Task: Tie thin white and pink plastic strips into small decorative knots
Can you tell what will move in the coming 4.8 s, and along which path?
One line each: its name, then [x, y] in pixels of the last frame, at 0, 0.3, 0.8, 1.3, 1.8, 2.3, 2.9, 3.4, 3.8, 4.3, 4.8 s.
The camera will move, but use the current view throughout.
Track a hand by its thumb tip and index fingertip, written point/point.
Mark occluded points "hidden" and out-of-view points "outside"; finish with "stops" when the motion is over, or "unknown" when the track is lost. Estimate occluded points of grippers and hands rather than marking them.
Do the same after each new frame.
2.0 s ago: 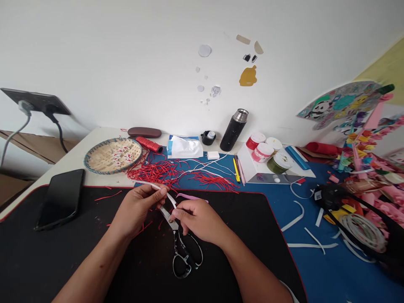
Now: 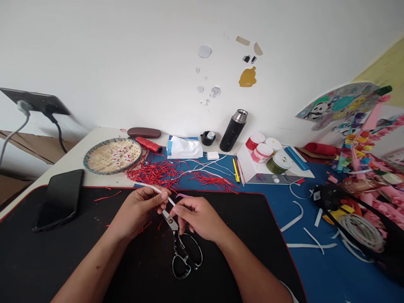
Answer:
left hand: [171, 194]/[169, 195] [170, 194]/[168, 195] [170, 194]/[173, 196] [168, 192]/[175, 195] [170, 192]/[173, 197] [169, 191]/[176, 200] [168, 192]/[172, 202] [168, 192]/[169, 200] [167, 190]/[173, 190] [173, 194]/[174, 195] [170, 191]/[172, 192]

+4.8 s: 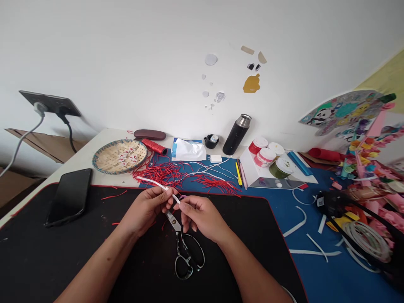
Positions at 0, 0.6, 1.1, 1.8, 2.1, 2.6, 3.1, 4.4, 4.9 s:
left hand: [175, 192]/[176, 193] [176, 193]/[180, 197] [175, 191]/[180, 201] [176, 194]/[179, 201] [176, 193]/[178, 202] [176, 194]/[178, 202] [173, 198]/[182, 196] [176, 195]/[177, 200] [175, 195]/[175, 195]
right hand: [177, 203]/[175, 211] [177, 204]/[176, 215] [176, 207]/[175, 216] [174, 207]/[176, 215] [175, 206]/[177, 216] [175, 205]/[175, 216] [178, 205]/[176, 217] [172, 210]/[168, 223] [171, 210]/[169, 221]

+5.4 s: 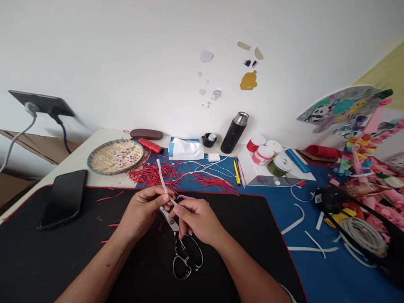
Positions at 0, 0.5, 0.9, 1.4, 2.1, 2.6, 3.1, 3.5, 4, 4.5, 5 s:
thin white strip: [166, 190] [166, 189] [168, 188] [175, 201] [177, 208] [176, 207] [181, 201] [181, 204] [183, 208] [182, 206] [181, 204]
left hand: [173, 197]/[171, 195] [172, 195]/[171, 193] [174, 193]/[174, 192] [178, 204]/[178, 207] [182, 208]/[181, 214] [182, 204]/[179, 209] [181, 200]/[181, 204] [178, 201]/[180, 205] [177, 202]/[183, 206] stops
right hand: [172, 204]/[168, 219] [172, 207]/[169, 217] [172, 205]/[170, 215] [182, 195]/[180, 204] [179, 200]/[181, 202] [179, 200]/[177, 202] [182, 194]/[182, 203] [181, 196]/[180, 203] [176, 206]/[181, 205] stops

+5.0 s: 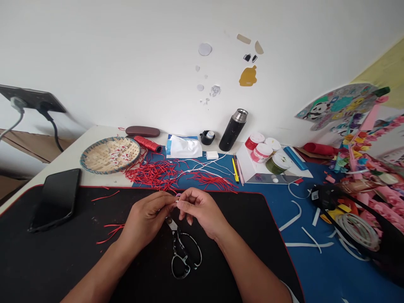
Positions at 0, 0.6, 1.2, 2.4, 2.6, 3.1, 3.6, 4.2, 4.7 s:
left hand: [174, 203]/[182, 205] [176, 201]/[183, 202] [176, 203]/[183, 203] [177, 199]/[177, 201] [173, 196]/[171, 194] [172, 197]/[172, 193] [171, 195]/[170, 193] stops
right hand: [174, 204]/[180, 204] [175, 202]/[180, 202] [174, 203]/[182, 202] [175, 199]/[178, 204] [176, 197]/[176, 204] [174, 201]/[175, 210] [175, 199]/[174, 207] stops

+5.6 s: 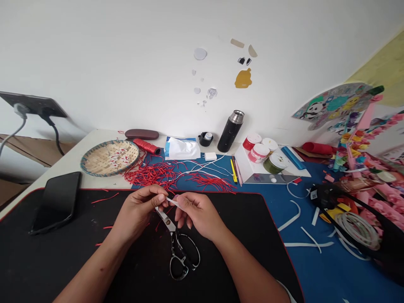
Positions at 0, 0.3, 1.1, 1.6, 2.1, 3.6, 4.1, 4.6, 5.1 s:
thin white strip: [174, 202] [174, 201] [174, 198] [174, 199] [173, 199] [172, 197] [169, 195] [165, 198] [170, 202]
left hand: [168, 196]/[166, 195] [168, 196]/[165, 194] [168, 193]/[170, 188] [171, 191]/[168, 201] [169, 191]/[167, 199] [172, 196]/[176, 194] [172, 195]/[175, 197] [164, 190]/[168, 191] [170, 194]/[172, 195]
right hand: [175, 196]/[171, 207] [175, 195]/[169, 213] [176, 196]/[176, 212] [178, 200]/[174, 211] [176, 197]/[175, 212] [174, 196]/[172, 213] [172, 198]/[167, 214] [175, 196]/[172, 204] [174, 205]/[172, 200]

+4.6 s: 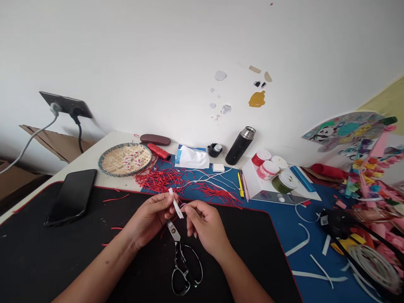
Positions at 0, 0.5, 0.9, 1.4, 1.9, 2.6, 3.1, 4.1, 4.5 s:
thin white strip: [175, 205] [179, 209] [179, 211] [183, 213] [184, 214] [184, 216] stops
left hand: [176, 197]/[178, 198] [181, 201]/[181, 203] [182, 203]/[182, 207] [186, 208]/[185, 211] [187, 211]/[185, 214] [191, 217]/[186, 220] [191, 220]/[185, 225] [190, 216]/[186, 222] [191, 214]/[185, 221]
right hand: [185, 204]/[180, 212] [183, 213]/[181, 208] [181, 214]/[176, 210] [184, 210]/[182, 214] [185, 209]/[184, 211] [184, 209]/[186, 209] [182, 211]/[182, 209] [185, 208]/[184, 208] [185, 207]/[186, 208]

